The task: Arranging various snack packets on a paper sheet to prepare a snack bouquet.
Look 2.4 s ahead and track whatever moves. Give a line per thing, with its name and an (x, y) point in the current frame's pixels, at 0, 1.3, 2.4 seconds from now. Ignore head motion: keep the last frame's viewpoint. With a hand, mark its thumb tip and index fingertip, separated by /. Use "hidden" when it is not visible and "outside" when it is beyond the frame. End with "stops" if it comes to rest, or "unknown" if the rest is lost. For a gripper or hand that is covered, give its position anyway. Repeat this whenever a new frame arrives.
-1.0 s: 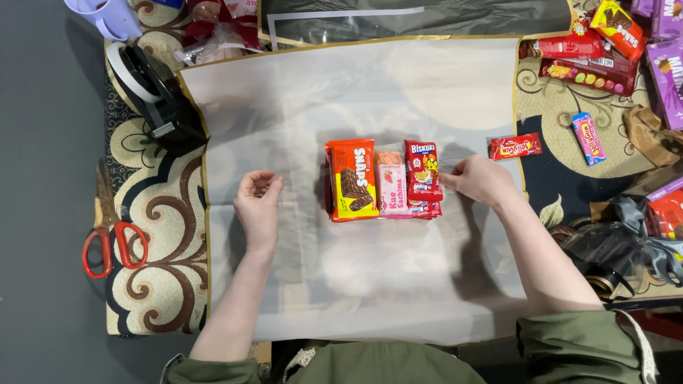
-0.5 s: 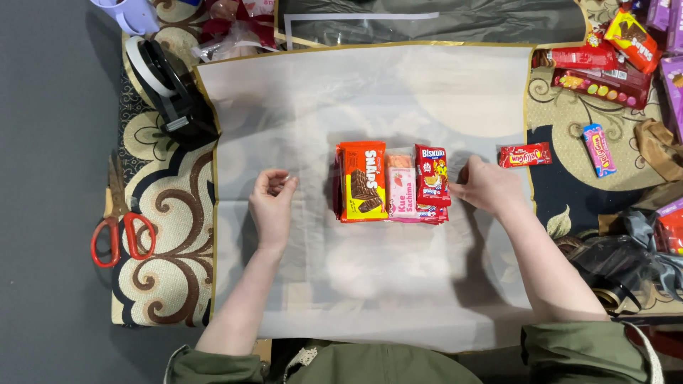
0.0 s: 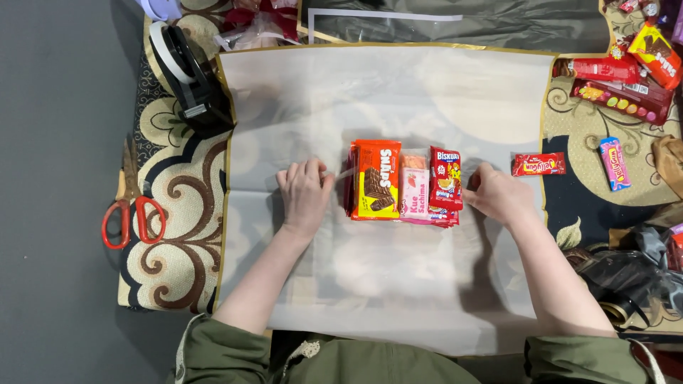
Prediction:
left hand: (331, 177)/(322, 172) (325, 180)/(343, 180) (322, 179)/(335, 178)

